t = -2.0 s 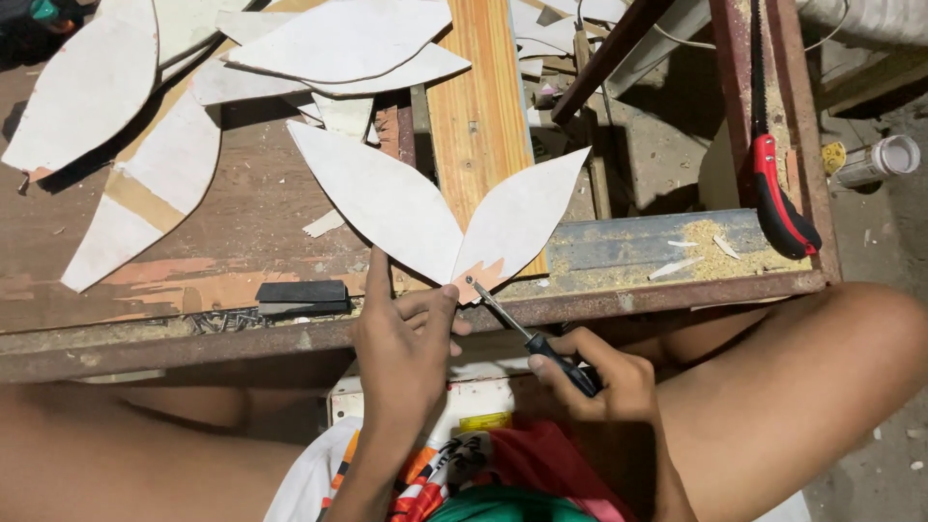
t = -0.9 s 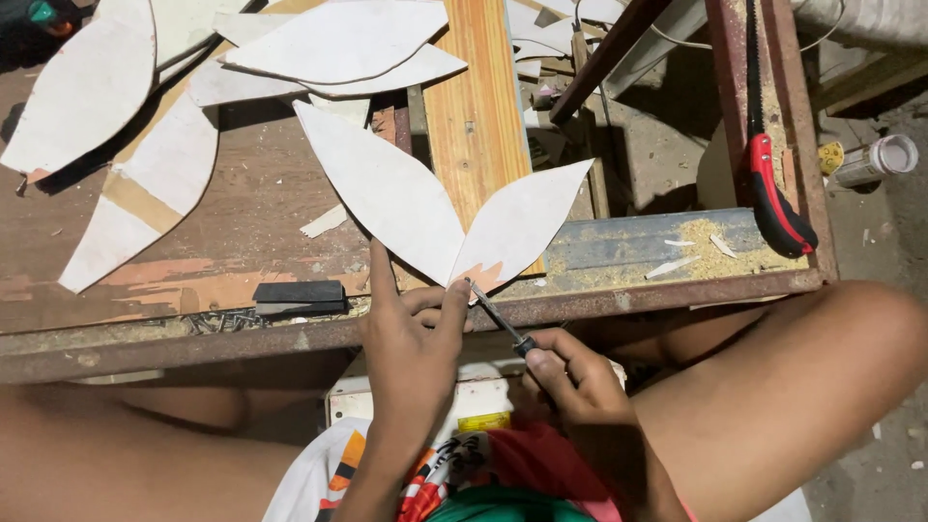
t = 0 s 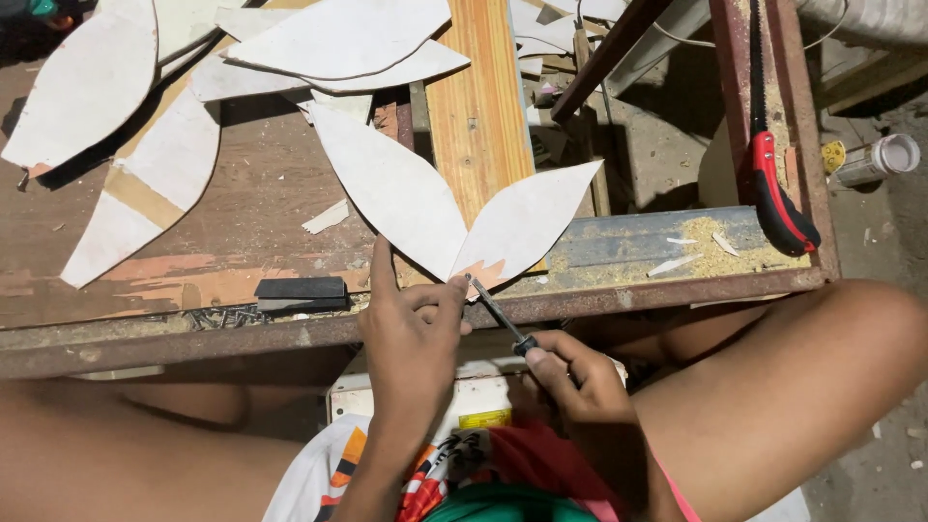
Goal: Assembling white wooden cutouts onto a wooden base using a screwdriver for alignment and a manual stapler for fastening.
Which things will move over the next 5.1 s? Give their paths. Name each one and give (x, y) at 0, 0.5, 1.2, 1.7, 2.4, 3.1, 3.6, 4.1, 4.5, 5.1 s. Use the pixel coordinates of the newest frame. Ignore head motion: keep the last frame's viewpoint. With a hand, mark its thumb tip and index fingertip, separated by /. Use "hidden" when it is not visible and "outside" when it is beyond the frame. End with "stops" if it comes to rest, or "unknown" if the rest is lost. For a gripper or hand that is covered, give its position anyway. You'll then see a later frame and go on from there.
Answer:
left hand: (458, 276)/(376, 235) (460, 279)/(376, 232) (458, 280)/(373, 238) (457, 279)/(381, 233) (461, 280)/(407, 243) (464, 275)/(409, 242) (463, 274)/(412, 243) (463, 275)/(412, 244) (461, 275)/(413, 235) (460, 275)/(416, 237)
right hand: (534, 353)/(514, 364) (528, 352)/(533, 377) (523, 365)/(530, 356) (521, 362)/(519, 378) (526, 354)/(503, 386) (530, 350)/(503, 364) (536, 342)/(500, 362) (533, 347)/(516, 358) (532, 348)/(520, 351) (524, 354)/(518, 348)

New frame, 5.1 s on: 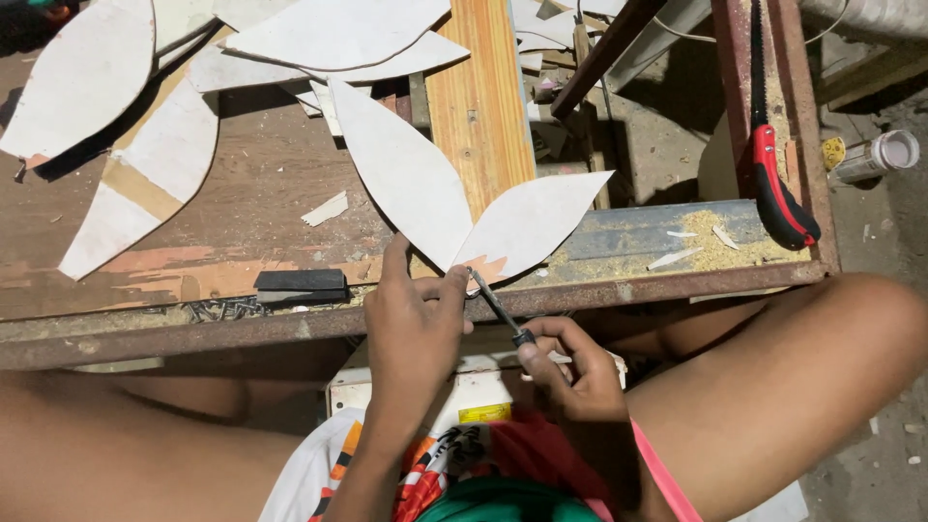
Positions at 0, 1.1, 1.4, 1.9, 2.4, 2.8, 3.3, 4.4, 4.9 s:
black-handled screwdriver: (523, 338) (521, 335) (522, 334) (521, 331) (518, 335) (520, 336) (521, 335) (548, 328) (602, 312)
left hand: (461, 267)/(417, 230) (461, 267)/(412, 227) (461, 265)/(410, 228) (460, 267)/(396, 222) (460, 267)/(412, 213) (470, 270)/(397, 220) (453, 260)/(408, 221) stops
right hand: (525, 346)/(519, 341) (529, 341)/(513, 335) (527, 343)/(517, 329) (527, 339)/(516, 340) (519, 342)/(519, 367) (522, 342)/(525, 366) (521, 342)/(523, 362) (545, 343)/(543, 363) (614, 312)/(584, 336)

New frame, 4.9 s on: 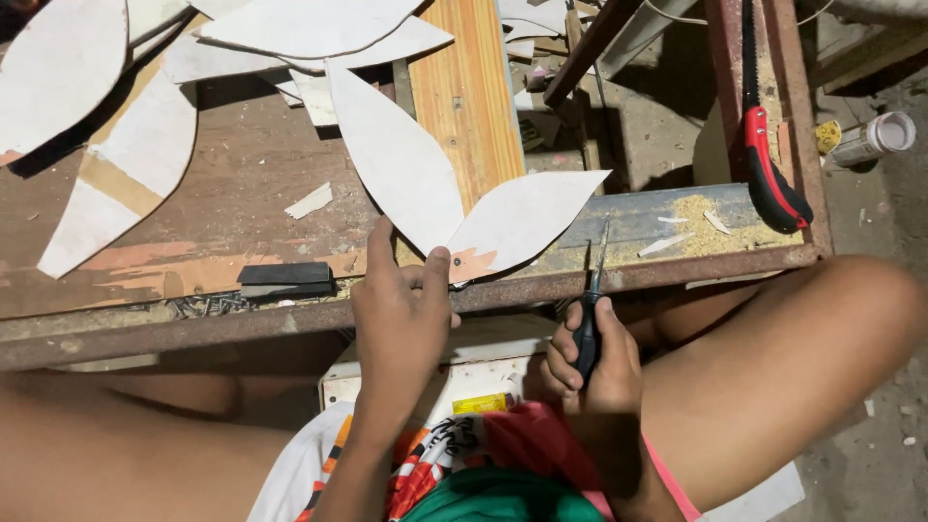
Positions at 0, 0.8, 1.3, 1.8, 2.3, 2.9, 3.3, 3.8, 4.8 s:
black-handled screwdriver: (592, 300) (568, 347) (562, 355) (557, 360) (561, 362) (552, 381) (549, 384) (548, 384) (545, 362)
right hand: (604, 300)/(574, 325) (581, 340)/(546, 373) (578, 353)/(534, 383) (569, 357)/(539, 398) (569, 370)/(541, 385) (535, 380)/(516, 406) (535, 392)/(517, 408) (536, 390)/(515, 407) (534, 370)/(518, 382)

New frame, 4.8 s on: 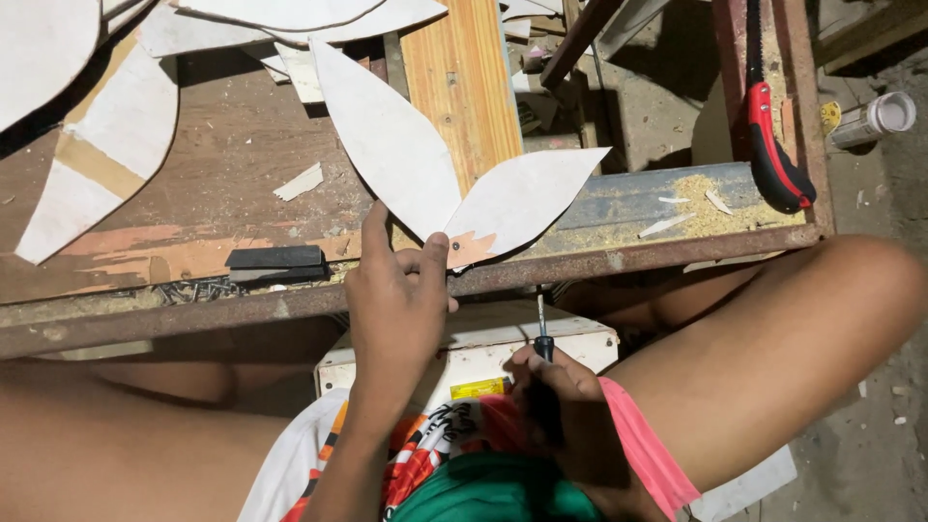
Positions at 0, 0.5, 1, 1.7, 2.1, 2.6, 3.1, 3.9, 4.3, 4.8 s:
black-handled screwdriver: (544, 347) (545, 360) (609, 395) (539, 348) (541, 293) (543, 299) (546, 295) (540, 289) (535, 290) (529, 308)
left hand: (439, 235)/(389, 195) (437, 239)/(383, 198) (436, 239)/(389, 198) (439, 242)/(405, 213) (439, 245)/(402, 267) (444, 245)/(417, 293) (449, 243)/(419, 296) (449, 236)/(429, 286) (447, 238)/(442, 277) (453, 242)/(420, 290)
right hand: (533, 355)/(516, 367) (527, 366)/(518, 385) (581, 404)/(573, 396) (535, 374)/(536, 351) (556, 322)/(564, 295) (560, 324)/(565, 296) (547, 305)/(554, 278) (543, 304)/(549, 288) (534, 307)/(543, 316) (528, 316)/(543, 348)

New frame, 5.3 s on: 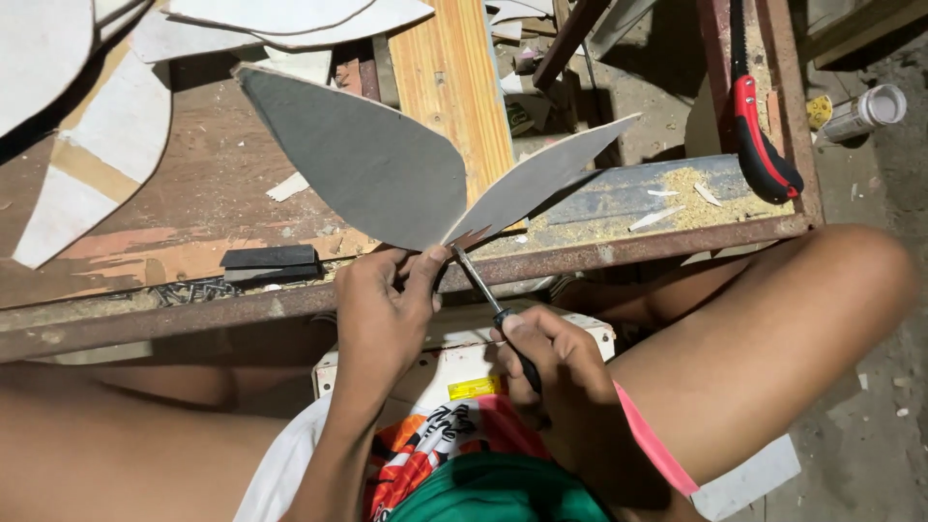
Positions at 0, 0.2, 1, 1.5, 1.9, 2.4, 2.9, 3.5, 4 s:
V-shaped white two-leaf wooden cutout: (448, 196) (441, 189) (246, 96) (299, 158) (268, 150) (295, 162) (377, 204) stops
black-handled screwdriver: (505, 319) (508, 315) (495, 156) (517, 169) (510, 181) (547, 174) (536, 177) (552, 176) (553, 172)
left hand: (443, 245)/(436, 297) (444, 244)/(421, 289) (252, 167)/(250, 164) (274, 219)/(274, 200) (269, 229)/(264, 204) (300, 253)/(290, 226) (345, 286)/(353, 241) (349, 267)/(343, 226) (355, 261)/(354, 225)
right hand: (511, 316)/(515, 367) (521, 312)/(495, 331) (506, 162)/(494, 165) (530, 176)/(514, 185) (523, 190)/(506, 197) (521, 185)/(523, 197) (509, 174)/(497, 188) (509, 172)/(527, 192) (514, 166)/(535, 184)

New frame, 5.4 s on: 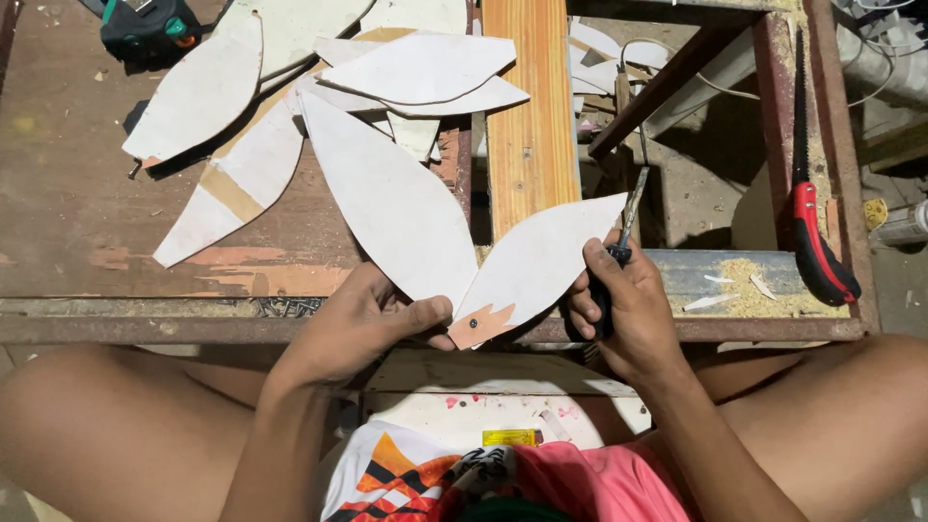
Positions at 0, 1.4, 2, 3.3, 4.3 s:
V-shaped white two-leaf wooden cutout: (467, 264) (141, 181) (149, 194) (169, 197) (168, 192)
black-handled screwdriver: (619, 252) (618, 252) (614, 255) (595, 260) (592, 263)
left hand: (446, 305)/(454, 289) (98, 216)/(108, 193) (143, 218)/(161, 222) (203, 227)/(197, 238) (203, 223)/(199, 232)
right hand: (594, 242)/(593, 248) (586, 253)/(577, 250) (584, 252)/(575, 250) (569, 263)/(559, 262) (566, 265)/(558, 267)

